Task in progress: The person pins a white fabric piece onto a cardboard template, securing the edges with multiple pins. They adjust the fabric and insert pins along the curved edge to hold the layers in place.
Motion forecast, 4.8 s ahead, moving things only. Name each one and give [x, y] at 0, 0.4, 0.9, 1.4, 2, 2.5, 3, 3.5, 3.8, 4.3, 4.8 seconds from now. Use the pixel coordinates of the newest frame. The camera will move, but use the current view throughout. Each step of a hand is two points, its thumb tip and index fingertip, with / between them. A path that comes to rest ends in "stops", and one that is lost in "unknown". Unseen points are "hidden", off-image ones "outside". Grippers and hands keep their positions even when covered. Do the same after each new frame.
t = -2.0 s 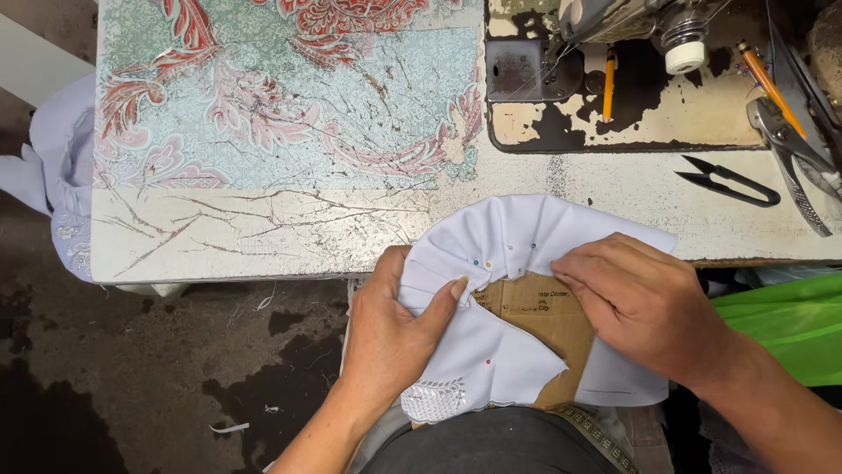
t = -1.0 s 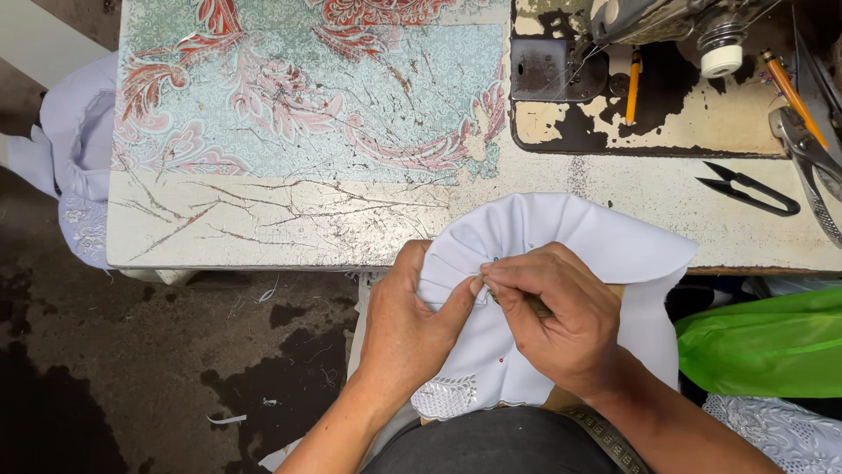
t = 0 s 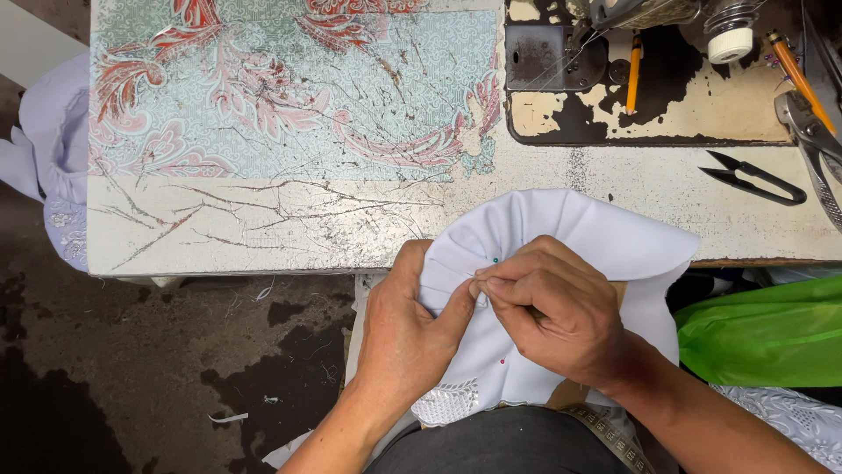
white pleated fabric piece: [513, 232] [513, 230] [508, 233] [511, 235] [483, 241] [467, 249] [545, 244] [556, 240] [554, 234] [535, 236] [539, 236]
brown cardboard template: [617, 290] [613, 293] [616, 288] [610, 296] [569, 397] [575, 396] [523, 315] [521, 310] [520, 306] [616, 293] [610, 299]
yellow-headed pin: [474, 276] hidden hidden hidden hidden [459, 308] stops
left hand: [476, 284]/[453, 268] [472, 287]/[454, 272] [468, 289]/[448, 274] [470, 293]/[453, 267] [472, 300]/[456, 269] [475, 307]/[452, 258] [466, 272]/[450, 279] [471, 272]/[456, 284] [465, 270]/[453, 282] [451, 271]/[444, 279] [453, 271]/[449, 278]
right hand: [483, 282]/[500, 293] [475, 283]/[495, 295] [475, 290]/[476, 279] [475, 282]/[474, 284] [483, 287]/[478, 300] [464, 284]/[501, 269] [562, 302]/[551, 287] [533, 298]/[517, 289] [546, 277]/[541, 273] [530, 306]/[528, 297] [529, 322]/[525, 316]

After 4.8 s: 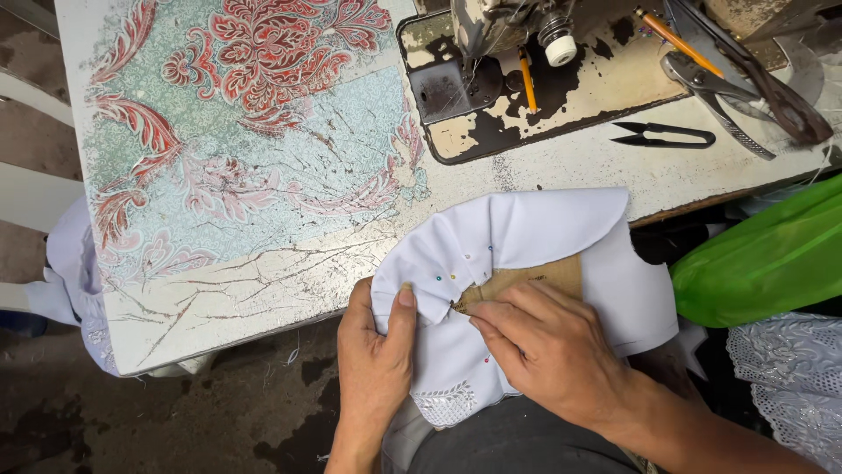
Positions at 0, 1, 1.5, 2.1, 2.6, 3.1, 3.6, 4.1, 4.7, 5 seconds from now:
brown cardboard template: [547, 276] [533, 295] [532, 291] [544, 293] [554, 289] [560, 288] [572, 282] [571, 276] stops
left hand: [406, 290]/[409, 296] [395, 293]/[395, 309] [394, 294]/[396, 312] [398, 299]/[404, 313] [406, 304]/[411, 309] [420, 303]/[419, 311] [421, 304]/[420, 312] [416, 298]/[420, 306] [419, 301]/[415, 313] [416, 302]/[410, 319]
right hand: [477, 316]/[474, 311] [459, 331]/[440, 318] [471, 323]/[446, 310] [462, 337]/[450, 307] [445, 311]/[456, 351] [458, 312]/[466, 349] [446, 315]/[451, 295] [442, 295]/[446, 295] [437, 314]/[442, 294] [445, 308]/[438, 290]

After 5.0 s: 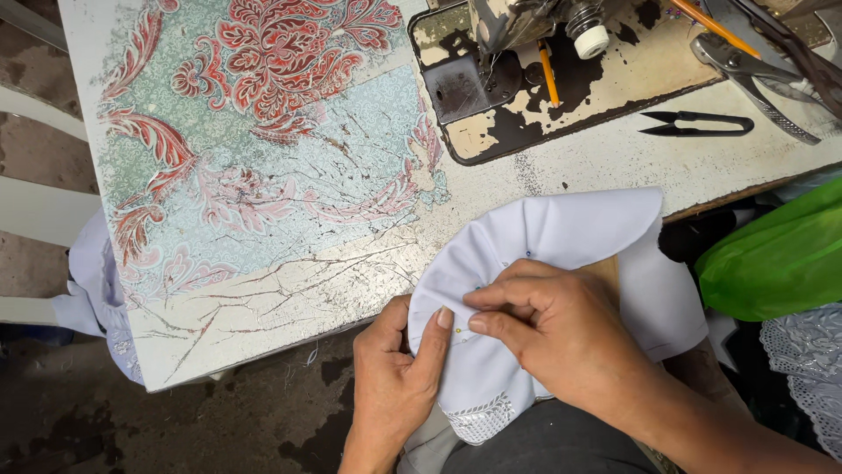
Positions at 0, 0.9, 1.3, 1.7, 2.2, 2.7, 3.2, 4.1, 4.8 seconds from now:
white pleated fabric piece: [505, 240] [504, 238] [503, 239] [500, 242] [504, 249] [495, 247] [495, 250] [489, 250] [498, 244]
brown cardboard template: [603, 276] [600, 281] [588, 291] [598, 297] [556, 295] [524, 314] [549, 310] [586, 285] [594, 269]
dark blue-headed pin: [456, 311] [456, 311] [458, 308] [467, 312] [554, 311] [517, 271] [564, 292] hidden hidden
left hand: [444, 313]/[438, 330] [442, 310]/[417, 345] [442, 309]/[427, 340] [450, 304]/[430, 329] [452, 309]/[457, 313] [445, 308]/[451, 317] [447, 306]/[452, 313] [446, 307]/[437, 337] [448, 309]/[445, 329]
right hand: [474, 318]/[465, 300] [471, 312]/[468, 299] [472, 305]/[469, 302] [477, 301]/[481, 313] [564, 315]/[562, 307] [528, 278]/[525, 266] [579, 296]/[577, 284] [468, 304]/[466, 304] [469, 311]/[465, 297]

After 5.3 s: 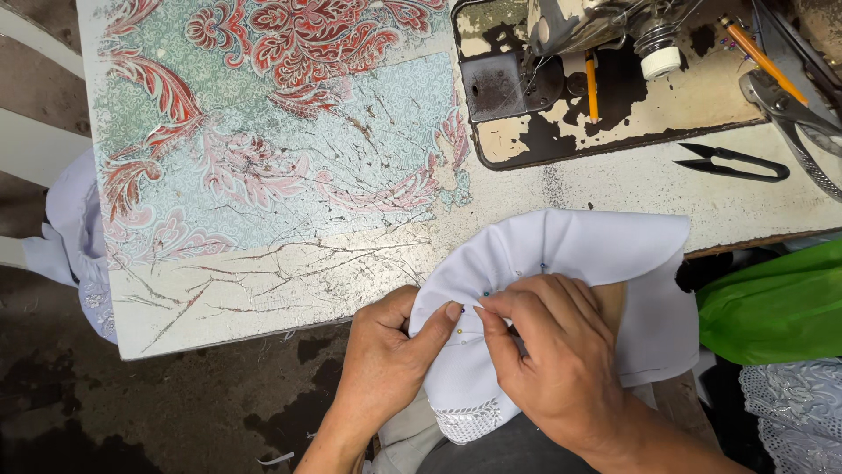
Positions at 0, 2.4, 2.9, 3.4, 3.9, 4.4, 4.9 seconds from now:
white pleated fabric piece: [518, 253] [592, 211] [479, 267] [503, 253] stops
brown cardboard template: [609, 300] hidden [560, 327] [577, 294] [589, 317] [586, 315] [589, 308]
right hand: [486, 307]/[489, 305] [522, 269]/[519, 279] [596, 215]/[609, 212] [535, 325]/[519, 312] [511, 329]/[496, 310] [512, 328]/[512, 329] [520, 336]/[495, 314]

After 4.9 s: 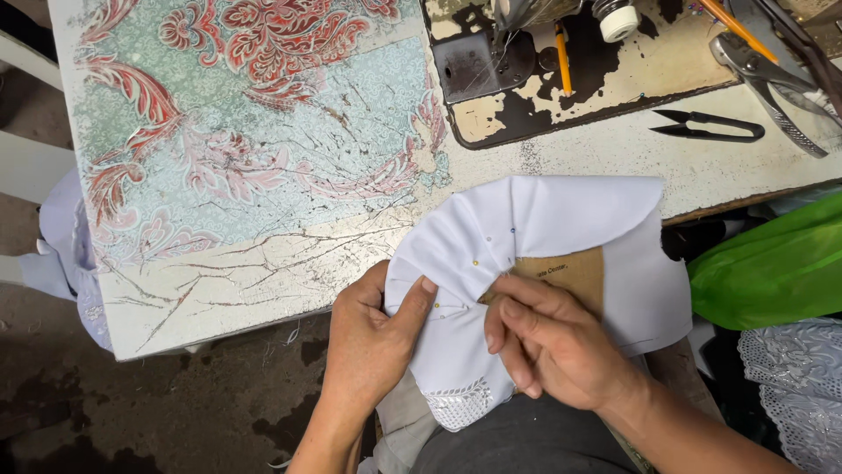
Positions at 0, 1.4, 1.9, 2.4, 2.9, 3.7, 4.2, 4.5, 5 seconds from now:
brown cardboard template: [568, 275] [582, 261] [586, 271] [583, 271] [569, 270] [587, 286] [580, 286] stops
left hand: [429, 281]/[432, 293] [442, 272]/[436, 298] [444, 275]/[450, 282] [442, 275]/[449, 282] [439, 275]/[442, 290] [436, 276]/[440, 296] [436, 278]/[434, 303] [434, 278]/[416, 316] [432, 276]/[418, 314]
right hand: [505, 309]/[479, 289] [484, 281]/[488, 304] [484, 275]/[513, 307] [479, 280]/[521, 317] [492, 302]/[505, 292] [439, 268]/[448, 269] [444, 271]/[445, 275] [448, 283]/[440, 270] [452, 283]/[446, 275]

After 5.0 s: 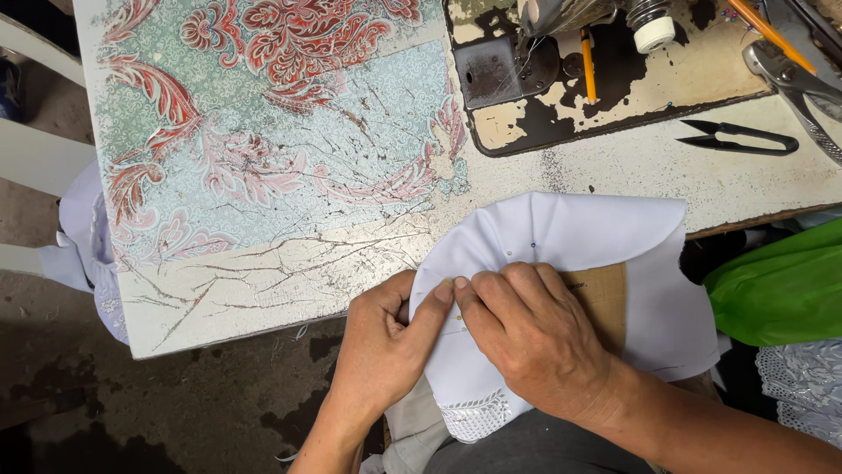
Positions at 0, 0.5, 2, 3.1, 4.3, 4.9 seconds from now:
white pleated fabric piece: [507, 237] [511, 239] [528, 238] [556, 232] [533, 233] [530, 238]
brown cardboard template: [603, 296] [608, 293] [621, 281] hidden [590, 307] [589, 308]
left hand: [449, 285]/[434, 323] [452, 272]/[430, 322] [480, 278]/[469, 310] [578, 224]/[538, 210] [501, 286]/[470, 283] [500, 288]/[470, 287]
right hand: [472, 295]/[465, 285] [484, 301]/[474, 289] [530, 328]/[508, 296] [590, 307]/[564, 280] [594, 225]/[601, 235] [589, 265]/[595, 262]

